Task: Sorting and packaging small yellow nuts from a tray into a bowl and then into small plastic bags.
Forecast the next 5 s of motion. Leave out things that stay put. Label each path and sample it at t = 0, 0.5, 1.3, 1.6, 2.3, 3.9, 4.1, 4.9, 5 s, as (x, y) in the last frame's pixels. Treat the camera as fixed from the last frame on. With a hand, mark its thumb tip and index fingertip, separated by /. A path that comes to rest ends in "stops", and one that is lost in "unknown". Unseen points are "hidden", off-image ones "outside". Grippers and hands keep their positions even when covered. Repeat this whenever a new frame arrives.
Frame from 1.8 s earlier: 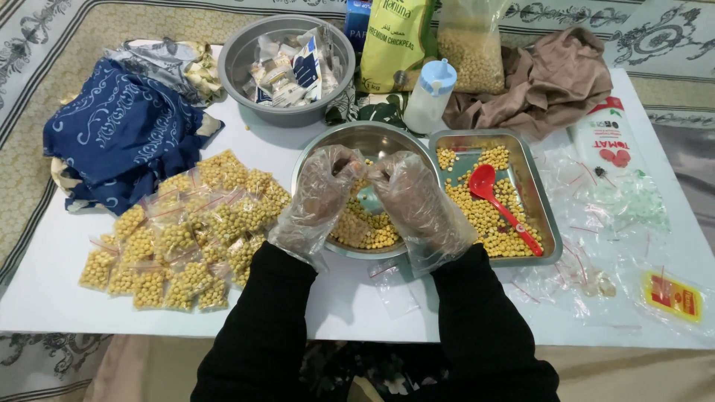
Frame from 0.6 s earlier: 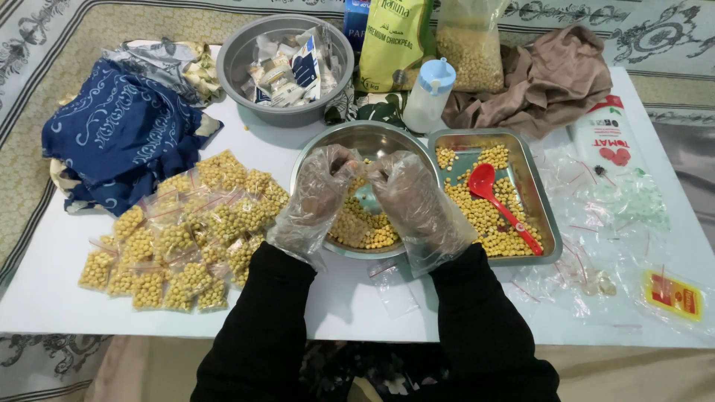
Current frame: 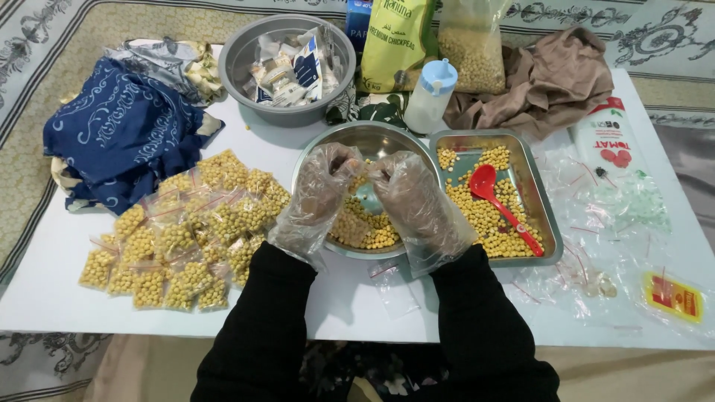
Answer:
small zip bag filled with chickpeas: (361, 182) (359, 182) (359, 180) (360, 180) (355, 182) (333, 201) (299, 204) (242, 213) (259, 211)
left hand: (354, 156)/(357, 163) (356, 160)/(358, 163) (352, 160)/(355, 163) (355, 163)/(356, 164) (354, 160)/(355, 165) (322, 188)/(308, 195) (280, 198)/(273, 197) (212, 191)/(196, 188) (215, 191)/(201, 188)
right hand: (368, 178)/(369, 179) (369, 176)/(360, 175) (377, 183)/(343, 157) (365, 175)/(359, 175) (374, 184)/(365, 172) (331, 185)/(331, 190) (294, 172)/(297, 181) (243, 189)/(237, 180) (260, 178)/(251, 174)

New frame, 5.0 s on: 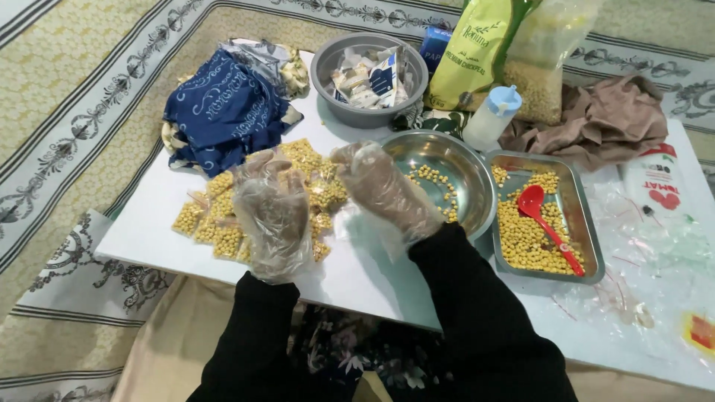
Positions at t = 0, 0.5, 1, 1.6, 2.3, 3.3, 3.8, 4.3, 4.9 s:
small clear zip bag: hidden (419, 223) (434, 181) (436, 175) (429, 179) (435, 175) (427, 176) (422, 195) (421, 186)
left hand: (298, 170)/(289, 165) (420, 202)/(418, 195) (431, 168)/(428, 179) (436, 170)/(437, 170) (423, 171)/(421, 171) (435, 185)/(436, 168) (428, 163)/(425, 149) (433, 199)/(424, 188) (424, 173)/(418, 166)
right hand: (342, 162)/(334, 158) (444, 203)/(443, 200) (437, 181)/(438, 184) (439, 166)/(434, 167) (435, 176)/(427, 175) (426, 186)/(422, 167) (409, 229)/(403, 191) (434, 179)/(429, 177) (432, 211)/(427, 187)

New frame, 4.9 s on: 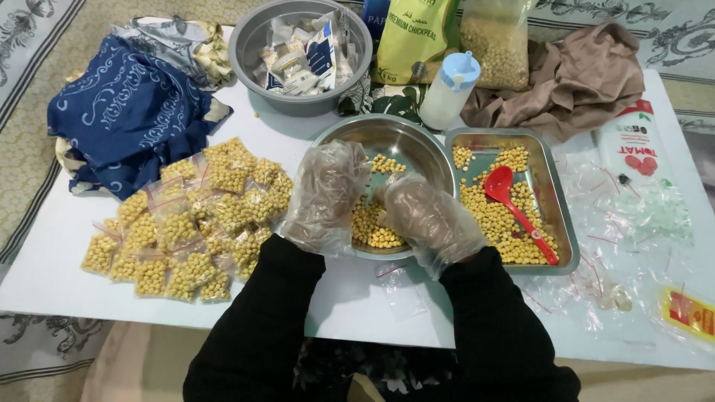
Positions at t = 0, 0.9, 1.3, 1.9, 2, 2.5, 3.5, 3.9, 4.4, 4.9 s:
small clear zip bag: (364, 188) (365, 187) (376, 197) (375, 192) (373, 191) (376, 198) stops
left hand: (369, 169)/(362, 160) (377, 178)/(366, 169) (381, 201)/(375, 195) (380, 175)/(380, 174) (380, 175)/(371, 176) (385, 187)/(373, 190) (380, 184)/(373, 190) (379, 193)/(372, 186) (384, 202)/(377, 195) (373, 201)/(365, 195)
right hand: (379, 217)/(375, 184) (393, 203)/(377, 191) (385, 179)/(383, 174) (387, 180)/(375, 160) (386, 191)/(381, 171) (384, 193)/(380, 190) (411, 182)/(395, 183) (400, 202)/(386, 200) (384, 176)/(382, 175) (377, 188)/(367, 187)

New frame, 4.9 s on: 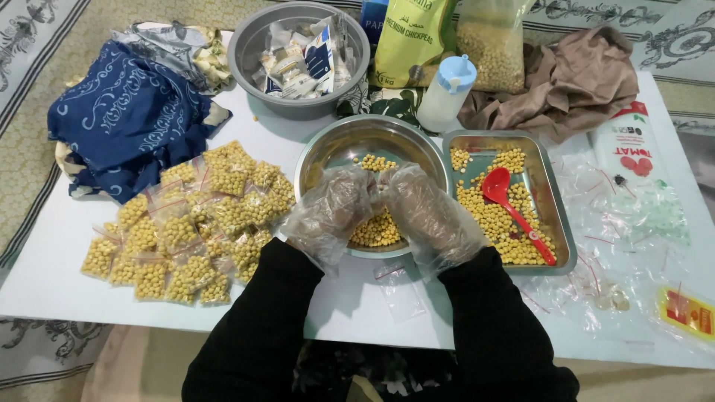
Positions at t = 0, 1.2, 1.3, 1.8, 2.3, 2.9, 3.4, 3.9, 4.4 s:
left hand: (373, 203)/(365, 196) (389, 195)/(375, 190) (389, 194)/(376, 190) (388, 197)/(376, 197) (385, 206)/(377, 203) (375, 203)/(378, 207) (370, 187)/(376, 183) (379, 204)/(380, 190) (385, 198)/(381, 192)
right hand: (377, 189)/(368, 188) (414, 190)/(393, 166) (412, 193)/(385, 171) (382, 228)/(389, 211) (394, 222)/(397, 207) (401, 223)/(398, 213) (402, 203)/(401, 202) (385, 175)/(378, 171) (368, 193)/(367, 191)

